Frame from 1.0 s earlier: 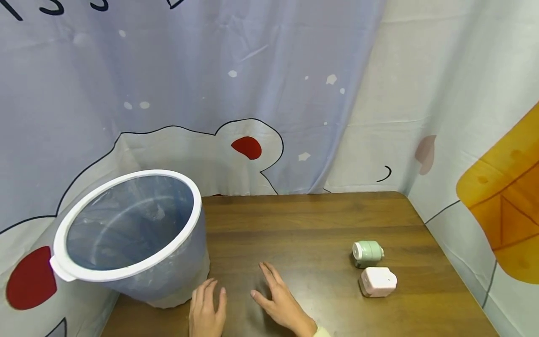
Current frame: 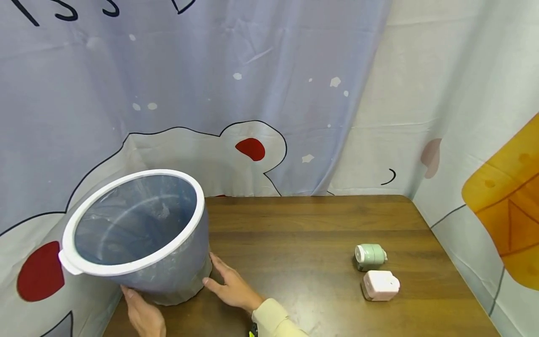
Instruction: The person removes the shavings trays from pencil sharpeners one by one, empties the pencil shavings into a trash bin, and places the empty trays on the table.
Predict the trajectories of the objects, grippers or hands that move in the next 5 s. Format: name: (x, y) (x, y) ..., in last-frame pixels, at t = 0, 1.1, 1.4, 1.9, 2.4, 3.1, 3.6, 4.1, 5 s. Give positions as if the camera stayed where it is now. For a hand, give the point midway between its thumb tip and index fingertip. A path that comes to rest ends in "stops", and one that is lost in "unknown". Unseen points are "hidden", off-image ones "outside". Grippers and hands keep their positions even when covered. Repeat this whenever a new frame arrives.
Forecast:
trash bin with white rim and blue liner: (139, 237) (145, 234) (155, 233) (172, 230) (190, 229) (227, 227) (256, 224) (278, 222) (286, 222)
left hand: (126, 283) (135, 283) (142, 282) (157, 277) (171, 274) (202, 271) (226, 267) (248, 266) (255, 265)
right hand: (207, 262) (203, 264) (210, 263) (223, 265) (236, 266) (264, 268) (287, 266) (306, 263) (313, 259)

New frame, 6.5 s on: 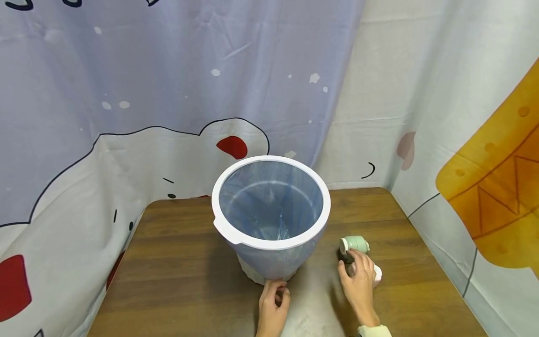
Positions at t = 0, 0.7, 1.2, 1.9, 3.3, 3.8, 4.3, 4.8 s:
pink pencil sharpener: (371, 274) (364, 274) (365, 275) (364, 275) (351, 280) stops
left hand: (285, 283) (308, 286) (323, 286) (330, 285) (335, 280) stops
right hand: (339, 255) (348, 262) (350, 262) (350, 263) (336, 267) stops

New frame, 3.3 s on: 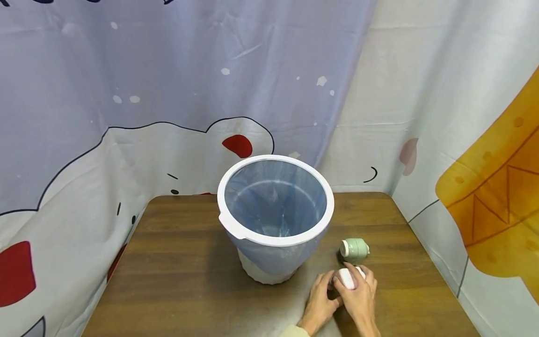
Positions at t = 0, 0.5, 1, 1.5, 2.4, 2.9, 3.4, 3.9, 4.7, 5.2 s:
pink pencil sharpener: (352, 280) (349, 280) (349, 279) (348, 279) (348, 280) (348, 281) (350, 281) (351, 281) (365, 282) (366, 282)
right hand: (336, 268) (333, 269) (333, 269) (333, 268) (333, 270) (333, 270) (335, 271) (335, 270) (350, 271) (351, 271)

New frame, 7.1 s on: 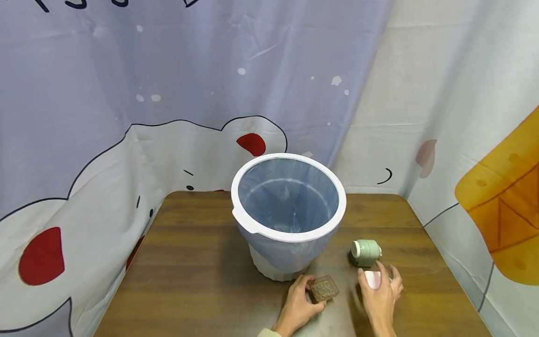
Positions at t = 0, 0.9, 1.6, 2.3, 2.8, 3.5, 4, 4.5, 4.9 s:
clear shavings tray: (323, 289) (315, 289) (305, 292) (294, 293) (291, 294) (286, 295) (280, 295) (275, 295) (274, 293)
left hand: (316, 286) (308, 287) (299, 288) (290, 287) (285, 289) (280, 290) (275, 290) (271, 290) (268, 288)
right hand: (362, 264) (351, 251) (351, 246) (351, 243) (353, 241) (357, 237) (355, 233) (354, 232) (354, 229)

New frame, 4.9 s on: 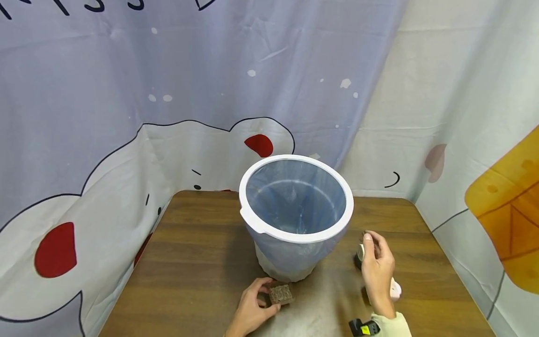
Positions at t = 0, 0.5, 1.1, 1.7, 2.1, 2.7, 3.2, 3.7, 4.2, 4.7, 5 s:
clear shavings tray: (279, 294) (273, 292) (268, 290) (265, 289) (262, 287) (255, 284) (252, 284) (250, 284) stops
left hand: (274, 288) (268, 286) (263, 284) (261, 284) (258, 283) (250, 280) (247, 280) (245, 281) stops
right hand: (361, 232) (360, 227) (358, 221) (353, 217) (354, 215) (352, 213) (351, 210) (348, 207) (346, 203) stops

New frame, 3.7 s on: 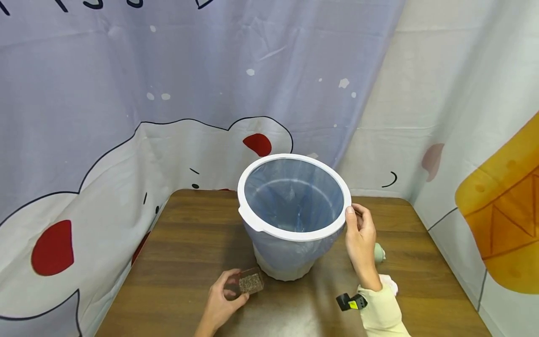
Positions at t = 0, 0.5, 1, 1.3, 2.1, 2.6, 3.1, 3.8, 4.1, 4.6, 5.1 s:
clear shavings tray: (248, 283) (246, 282) (245, 282) (245, 282) (240, 275) (237, 273) (236, 272) (237, 267) (234, 266) (233, 263) (229, 260)
left hand: (243, 280) (241, 279) (240, 279) (240, 280) (236, 272) (234, 271) (233, 270) (234, 265) (230, 264) (229, 260) (225, 258)

